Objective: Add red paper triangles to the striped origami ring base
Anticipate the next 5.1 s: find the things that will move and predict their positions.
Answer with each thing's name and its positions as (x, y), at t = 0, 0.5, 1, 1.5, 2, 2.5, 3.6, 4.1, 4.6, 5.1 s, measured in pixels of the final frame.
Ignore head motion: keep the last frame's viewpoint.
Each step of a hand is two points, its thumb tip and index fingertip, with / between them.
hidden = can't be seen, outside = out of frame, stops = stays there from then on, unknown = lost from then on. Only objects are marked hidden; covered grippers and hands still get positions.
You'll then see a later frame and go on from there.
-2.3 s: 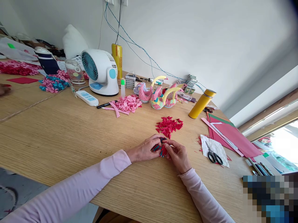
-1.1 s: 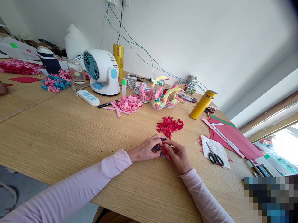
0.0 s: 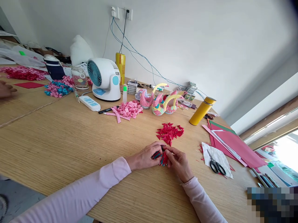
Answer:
red paper triangle: (164, 151) (165, 151) (165, 151) (165, 152) (167, 150) (171, 149) (170, 149) stops
left hand: (161, 158)/(162, 157) (161, 157)/(162, 157) (161, 157)/(162, 157) (161, 157)/(162, 157) (161, 157)/(162, 157) (161, 158)/(163, 158) (165, 149)/(168, 150) (166, 150)/(168, 150) (166, 149)/(167, 149) (165, 149)/(166, 149)
right hand: (166, 151)/(162, 149) (166, 151)/(163, 148) (166, 150)/(164, 149) (166, 152)/(163, 150) (170, 148)/(168, 146) (174, 148)/(173, 148) (172, 148)/(170, 149) stops

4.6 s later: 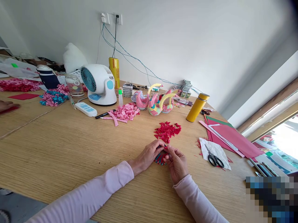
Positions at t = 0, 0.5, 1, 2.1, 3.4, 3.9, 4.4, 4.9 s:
red paper triangle: (166, 147) (165, 148) (164, 147) (163, 152) (162, 151) (162, 152) (161, 153) (161, 155)
left hand: (163, 147)/(165, 148) (163, 148)/(164, 148) (162, 148)/(164, 148) (161, 157)/(161, 156) stops
right hand: (168, 146)/(168, 148) (168, 146)/(167, 148) (167, 147)/(166, 146) (164, 151)/(164, 150) (163, 151)/(162, 149) (164, 151)/(162, 149) (162, 152)/(161, 151) (161, 154)/(162, 153)

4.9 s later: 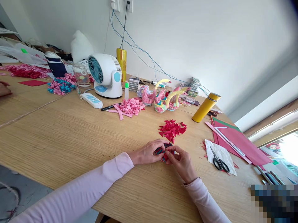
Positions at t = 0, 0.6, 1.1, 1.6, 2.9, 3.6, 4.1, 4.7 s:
red paper triangle: hidden hidden hidden hidden hidden hidden (186, 133) (178, 147)
left hand: (164, 154)/(166, 153) (164, 156)/(167, 154) (166, 163)/(171, 142) (166, 163)/(173, 142) (167, 161)/(171, 141) (169, 154)/(175, 149) (175, 154)/(171, 155) (175, 149)/(175, 149)
right hand: (166, 151)/(166, 151) (166, 154)/(166, 154) (166, 155)/(168, 148) (165, 156)/(166, 149) (168, 155)/(168, 148) (184, 140)/(183, 138) (185, 132)/(185, 135) (179, 150)/(179, 149)

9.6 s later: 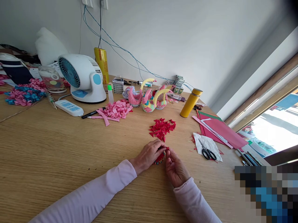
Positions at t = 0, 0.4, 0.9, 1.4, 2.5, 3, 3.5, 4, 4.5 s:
striped origami ring base: (159, 155) (159, 156) (159, 156) (159, 156) (154, 154) (154, 154) (154, 153) (154, 151) (154, 150)
red paper triangle: (167, 149) (167, 148) (167, 148) (166, 148) (158, 153) (158, 155) (158, 153) (159, 148) (158, 150)
left hand: (166, 149)/(166, 149) (165, 150)/(165, 150) (164, 147)/(165, 149) (164, 147)/(165, 149) (155, 161)/(156, 158) (154, 161)/(155, 158) (154, 158)/(155, 157) (154, 154)/(157, 153) (155, 154)/(156, 154)
right hand: (168, 148)/(170, 148) (168, 149)/(170, 148) (167, 148)/(169, 148) (167, 148)/(169, 148) (159, 152)/(159, 150) (159, 154)/(158, 153) (159, 151)/(159, 150) (159, 147)/(159, 146) (159, 149)/(158, 148)

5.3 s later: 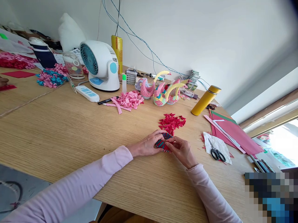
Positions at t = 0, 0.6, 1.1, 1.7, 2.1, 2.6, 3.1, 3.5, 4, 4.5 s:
left hand: (162, 149)/(165, 144) (163, 150)/(165, 144) (165, 151)/(167, 138) (165, 151)/(167, 137) (165, 152)/(168, 137) (165, 152)/(167, 137) (165, 151)/(169, 136) (167, 152)/(169, 131) (169, 145)/(172, 139) (171, 144)/(171, 141)
right hand: (166, 144)/(165, 143) (166, 145)/(165, 140) (166, 145)/(166, 145) (166, 146)/(165, 144) (165, 146)/(166, 145) (166, 147)/(166, 145) (165, 146)/(165, 144) (165, 146)/(166, 139) (179, 130)/(179, 131) (181, 134)/(179, 137)

